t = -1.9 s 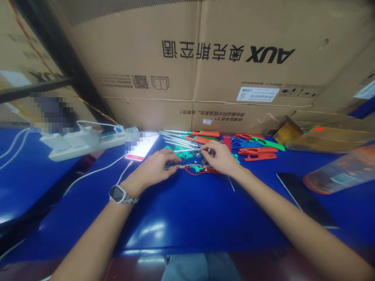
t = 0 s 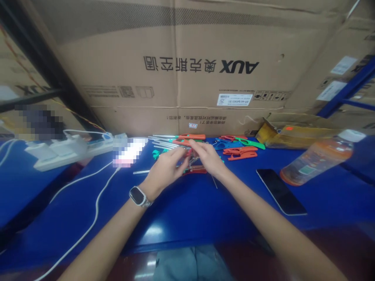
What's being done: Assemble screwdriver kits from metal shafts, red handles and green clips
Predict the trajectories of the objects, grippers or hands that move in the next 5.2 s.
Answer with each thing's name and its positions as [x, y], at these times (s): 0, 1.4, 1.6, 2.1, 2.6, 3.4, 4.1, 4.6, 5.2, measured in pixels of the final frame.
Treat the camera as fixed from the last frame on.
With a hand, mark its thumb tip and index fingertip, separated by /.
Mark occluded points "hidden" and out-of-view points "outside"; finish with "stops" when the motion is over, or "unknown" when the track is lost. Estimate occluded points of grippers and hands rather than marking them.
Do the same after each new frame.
red plastic handle with metal shaft and green clip: [189, 170] [183, 169] [183, 170] [182, 171] [179, 167] [179, 146] [174, 145] [186, 153] [188, 156]
left hand: [187, 157]/[186, 160] [182, 175]/[183, 167] [182, 175]/[182, 168] [182, 177]/[180, 169] [180, 174]/[180, 168] [185, 144]/[185, 144] [179, 152]/[181, 142] [188, 161]/[191, 154] [187, 166]/[187, 166]
right hand: [191, 143]/[193, 156] [193, 173]/[188, 164] [191, 174]/[188, 166] [190, 174]/[189, 169] [185, 174]/[189, 171] [185, 164]/[183, 158] [180, 159]/[182, 159] [191, 136]/[194, 144] [188, 142]/[192, 147]

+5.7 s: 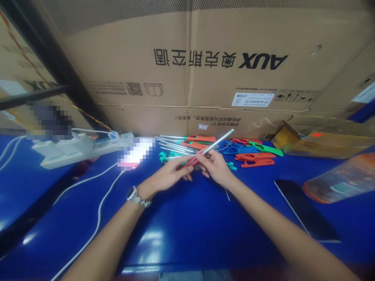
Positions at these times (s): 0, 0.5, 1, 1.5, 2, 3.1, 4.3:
left hand: [196, 168]/[201, 159] [191, 167]/[197, 169] [194, 171]/[200, 168] [196, 164]/[194, 165] [196, 164]/[190, 167] [198, 163]/[197, 170] [195, 162]/[188, 165]
right hand: [196, 155]/[198, 156] [195, 155]/[197, 155] [198, 152]/[202, 155] [202, 150]/[205, 153] [198, 152]/[203, 156] [202, 148]/[200, 157] [211, 143]/[208, 150]

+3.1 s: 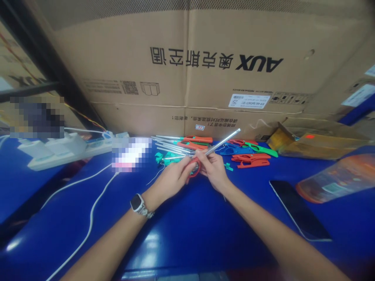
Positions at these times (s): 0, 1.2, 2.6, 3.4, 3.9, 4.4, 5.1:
red plastic handle with metal shaft and green clip: [198, 162] [196, 158] [195, 157] [195, 158] [198, 154] [199, 156] [193, 157]
left hand: [195, 164]/[193, 171] [192, 163]/[185, 166] [190, 163]/[182, 162] [192, 163]/[185, 168] [190, 165]/[188, 166] [193, 167]/[188, 175] [199, 162]/[200, 181]
right hand: [199, 149]/[196, 158] [208, 144]/[205, 151] [205, 143]/[205, 152] [197, 152]/[200, 152] [206, 146]/[206, 147] [206, 146]/[206, 149] [190, 150]/[188, 157]

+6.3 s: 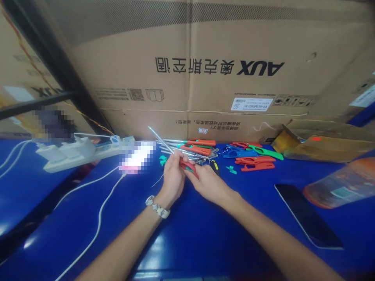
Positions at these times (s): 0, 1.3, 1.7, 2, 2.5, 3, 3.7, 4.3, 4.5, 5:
red plastic handle with metal shaft and green clip: [184, 162] [184, 164] [181, 171] [181, 173] [177, 160] [176, 162] [176, 165] [176, 167] [176, 166] [177, 159]
left hand: [181, 148]/[183, 157] [185, 148]/[193, 159] [179, 143]/[178, 153] [173, 141]/[175, 157] [165, 144]/[173, 154] [175, 145]/[175, 157] [179, 146]/[175, 160] [174, 147]/[175, 163] [176, 149]/[176, 161] [184, 151]/[187, 159]
right hand: [186, 171]/[184, 173] [189, 177]/[189, 168] [186, 167]/[185, 182] [182, 170]/[186, 182] [191, 174]/[187, 172] [187, 178]/[186, 175] [183, 179]/[179, 175] [183, 181]/[182, 176] [184, 180]/[183, 168] [187, 181]/[186, 160]

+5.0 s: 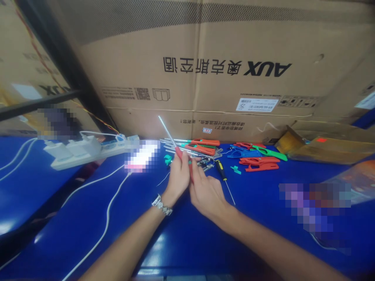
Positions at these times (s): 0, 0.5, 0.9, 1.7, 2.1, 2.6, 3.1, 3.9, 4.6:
red plastic handle with metal shaft and green clip: [183, 158] [186, 165] [200, 172] [201, 166] [208, 168] [190, 161] [200, 183] [192, 182] [186, 183]
black and yellow screwdriver: [224, 179] [224, 179] [224, 179] [224, 179] [224, 179] [224, 179] [224, 179] [225, 177] [207, 152]
left hand: [190, 150]/[193, 158] [195, 153]/[197, 165] [208, 168]/[204, 181] [201, 159]/[201, 170] [212, 171]/[203, 173] [202, 155]/[197, 164] [203, 191]/[205, 178] [203, 183]/[200, 178] [197, 178]/[195, 184]
right hand: [192, 180]/[192, 159] [201, 161]/[198, 159] [203, 155]/[202, 163] [201, 156]/[203, 166] [202, 154]/[204, 164] [198, 162]/[200, 172] [197, 181]/[201, 186] [221, 174]/[226, 177] [202, 153]/[204, 151]

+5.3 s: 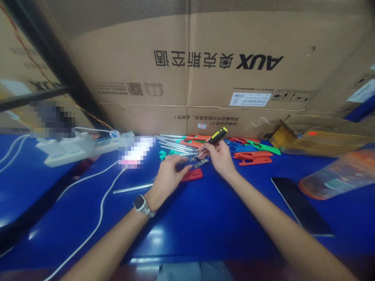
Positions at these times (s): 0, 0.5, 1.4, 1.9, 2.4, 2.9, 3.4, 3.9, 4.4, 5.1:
black and yellow screwdriver: [210, 143] [215, 142] [207, 146] [210, 144] [209, 144] [209, 146] [205, 149] [202, 149] [206, 147] [205, 150]
left hand: [191, 165]/[190, 162] [195, 162]/[195, 150] [194, 166]/[197, 153] [195, 166]/[196, 153] [198, 166]/[197, 153] [199, 178]/[197, 172] [199, 178]/[197, 173] [203, 166]/[200, 163] [205, 162]/[205, 166] [204, 162]/[205, 163]
right hand: [203, 142]/[207, 141] [207, 141]/[211, 140] [200, 148]/[203, 146] [203, 146]/[206, 145] [202, 145]/[206, 144] [202, 150]/[205, 149] [199, 153]/[200, 150] [195, 154]/[205, 155] [201, 152]/[199, 150] [199, 155]/[197, 147]

